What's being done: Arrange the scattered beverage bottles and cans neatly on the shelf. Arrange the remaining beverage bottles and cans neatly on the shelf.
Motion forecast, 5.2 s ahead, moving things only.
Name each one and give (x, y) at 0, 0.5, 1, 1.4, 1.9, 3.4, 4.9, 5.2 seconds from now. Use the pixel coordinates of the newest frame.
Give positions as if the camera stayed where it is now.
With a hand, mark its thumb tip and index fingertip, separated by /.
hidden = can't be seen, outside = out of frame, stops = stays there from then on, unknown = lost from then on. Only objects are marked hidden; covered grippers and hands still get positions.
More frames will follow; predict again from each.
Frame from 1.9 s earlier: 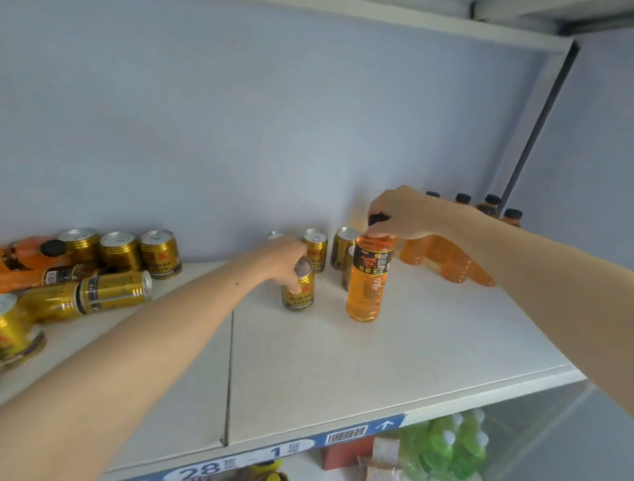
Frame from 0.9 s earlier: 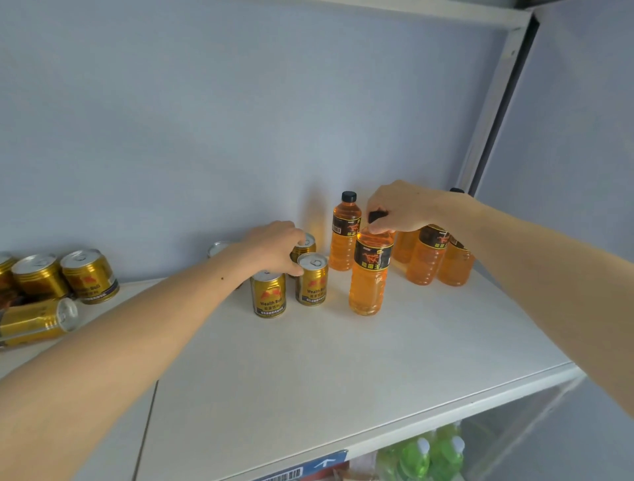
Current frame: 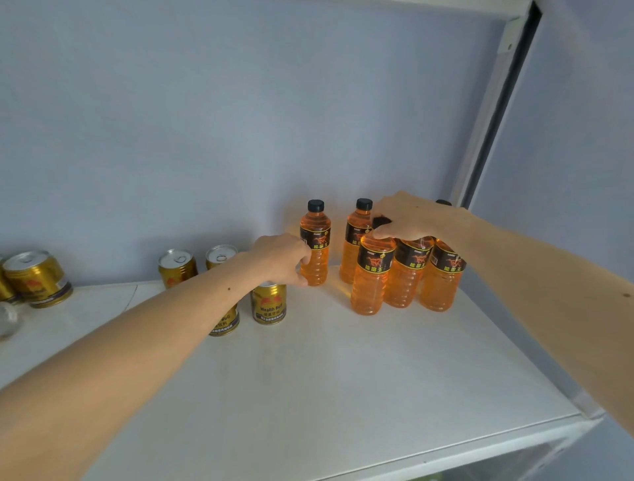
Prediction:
gold drink can: (38, 279) (38, 279) (38, 279) (38, 279) (38, 279) (50, 293) (103, 301) (136, 308)
gold drink can: (6, 320) (6, 320) (6, 320) (6, 320) (6, 320) outside (44, 319) (76, 316)
left hand: (309, 279)/(308, 259) (306, 282)/(304, 263) (292, 280)/(292, 260) (212, 297)/(208, 281) outside outside/(19, 297) (31, 325)/(59, 291) (69, 322)/(96, 289)
right hand: (368, 229)/(372, 220) (365, 229)/(372, 222) (360, 223)/(363, 205) (261, 209)/(259, 193) (54, 265)/(58, 249) (42, 290)/(42, 268) (107, 304)/(129, 268) (140, 312)/(165, 284)

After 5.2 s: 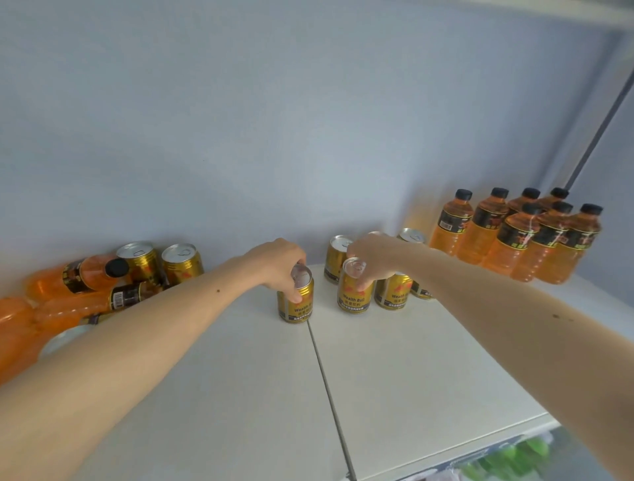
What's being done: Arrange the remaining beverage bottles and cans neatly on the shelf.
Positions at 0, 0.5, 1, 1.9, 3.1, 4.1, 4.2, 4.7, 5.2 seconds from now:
gold drink can: (355, 286) (354, 284) (355, 270) stops
gold drink can: (295, 296) (305, 295) (324, 307) (389, 323) (397, 323) stops
gold drink can: (65, 341) (65, 341) (65, 341) (65, 341) (65, 341) (178, 354) (194, 348) (231, 337) (241, 338)
gold drink can: (61, 438) (61, 438) (61, 438) (61, 438) (61, 438) (101, 413) (106, 402) (169, 363) (169, 367)
left hand: (300, 300)/(300, 272) (308, 299)/(311, 267) (326, 311)/(336, 277) (389, 324)/(394, 293) (42, 392)/(52, 338) (86, 447)/(125, 358) (94, 430)/(139, 350) (178, 368)/(185, 318) (179, 364)/(186, 318)
right hand: (355, 289)/(359, 266) (355, 286)/(345, 260) (376, 270)/(359, 243) (415, 266)/(405, 246) (146, 333)/(135, 305) (172, 361)/(162, 314) (191, 354)/(180, 310) (240, 336)/(213, 304) (230, 340)/(233, 303)

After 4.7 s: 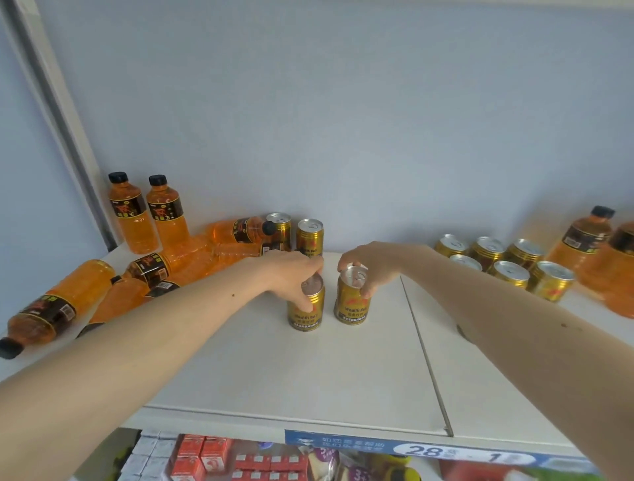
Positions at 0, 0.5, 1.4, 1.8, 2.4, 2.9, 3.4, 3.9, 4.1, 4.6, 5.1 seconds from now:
gold drink can: (353, 296) (360, 298) (568, 356) (605, 335) (584, 323) (581, 322) (585, 322) (588, 309) stops
gold drink can: (306, 303) (305, 305) (490, 346) (548, 331) (525, 325) (519, 321) (521, 320) (526, 316) stops
left hand: (314, 307)/(319, 273) (316, 304)/(319, 273) (520, 350)/(490, 313) (583, 337)/(552, 307) (560, 325)/(539, 300) (553, 320)/(537, 292) (553, 321)/(539, 291) (545, 302)/(535, 266) (497, 294)/(486, 261) (311, 302)/(304, 282) (272, 283)/(274, 252)
right hand: (361, 296)/(340, 268) (353, 297)/(355, 271) (571, 353)/(561, 319) (614, 339)/(584, 299) (594, 326)/(563, 288) (586, 322)/(568, 295) (581, 319)/(581, 297) (578, 293)/(575, 271) (535, 268)/(525, 252) (375, 267)/(367, 249) (321, 253)/(313, 226)

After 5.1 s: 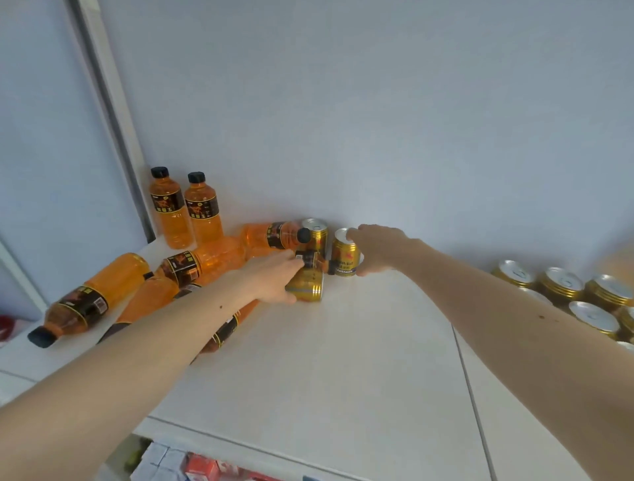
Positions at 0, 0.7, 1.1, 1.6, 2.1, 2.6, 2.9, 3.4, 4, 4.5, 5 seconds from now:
gold drink can: (346, 251) (356, 263) (379, 278) (380, 279) (397, 300) (515, 379) outside outside outside outside outside
gold drink can: (303, 286) (297, 292) (312, 281) (307, 282) (323, 293) (422, 342) (524, 400) (595, 438) (592, 431) (605, 438) (623, 446)
left hand: (300, 297)/(305, 262) (309, 304)/(323, 271) (308, 293)/(334, 261) (318, 283)/(325, 261) (332, 295)/(342, 273) (432, 348)/(441, 317) (543, 415)/(539, 364) (606, 447)/(606, 395) (595, 428)/(608, 378) (596, 438)/(610, 376) (503, 395)/(501, 349)
right hand: (356, 270)/(350, 238) (358, 259)/(345, 236) (373, 273)/(370, 249) (375, 276)/(378, 253) (399, 300)/(395, 269) (518, 385)/(510, 333) outside/(621, 387) outside outside outside (580, 369)/(549, 326)

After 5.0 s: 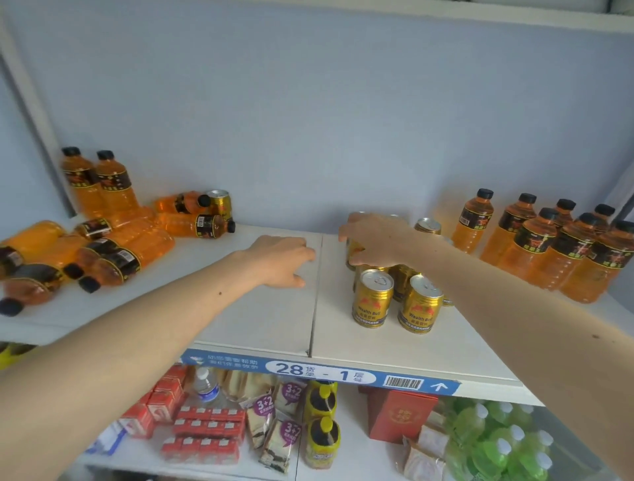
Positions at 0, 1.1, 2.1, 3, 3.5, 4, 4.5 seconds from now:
gold drink can: (219, 203) (219, 203) (222, 211) (239, 215) (247, 217) (287, 212) (410, 228)
orange drink bottle with black cap: (181, 204) (181, 204) (182, 202) (190, 191) (192, 191) (236, 177) (324, 185)
left hand: (306, 279)/(314, 255) (149, 227)/(159, 212) (205, 205)/(209, 193) (192, 165)/(196, 158) (198, 165)/(193, 162) (248, 145)/(236, 139) (350, 142)/(332, 138)
right hand: (348, 256)/(338, 234) (210, 228)/(208, 215) (217, 208)/(210, 194) (236, 211)/(230, 194) (238, 214)/(249, 203) (274, 210)/(290, 196) (394, 230)/(418, 207)

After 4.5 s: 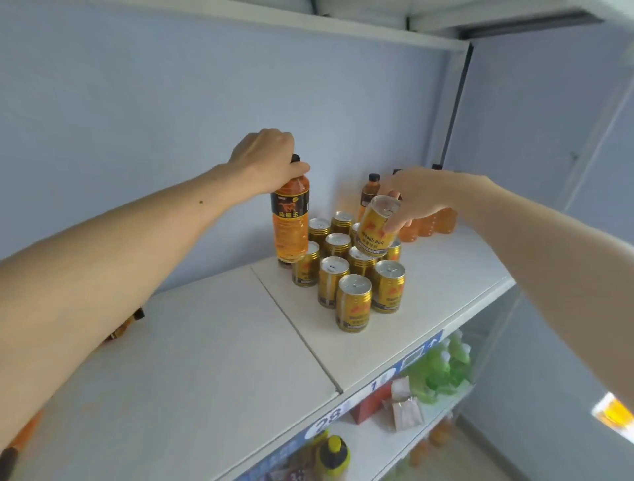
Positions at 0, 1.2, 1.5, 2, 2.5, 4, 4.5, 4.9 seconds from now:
gold drink can: (377, 225) (423, 279) (420, 280) (420, 280) (420, 280) hidden hidden hidden
orange drink bottle with black cap: (290, 212) (403, 193) (416, 197) (406, 216) (403, 217) hidden hidden hidden
left hand: (306, 161)/(281, 160) (422, 151)/(403, 149) (432, 156)/(412, 154) (416, 185)/(399, 184) (412, 189)/(396, 184) (180, 349)/(161, 344) outside outside
right hand: (377, 232)/(378, 205) (440, 274)/(414, 245) (453, 250)/(435, 229) (456, 239)/(442, 226) (443, 237)/(432, 227) (230, 310)/(216, 298) (80, 367)/(68, 354) outside

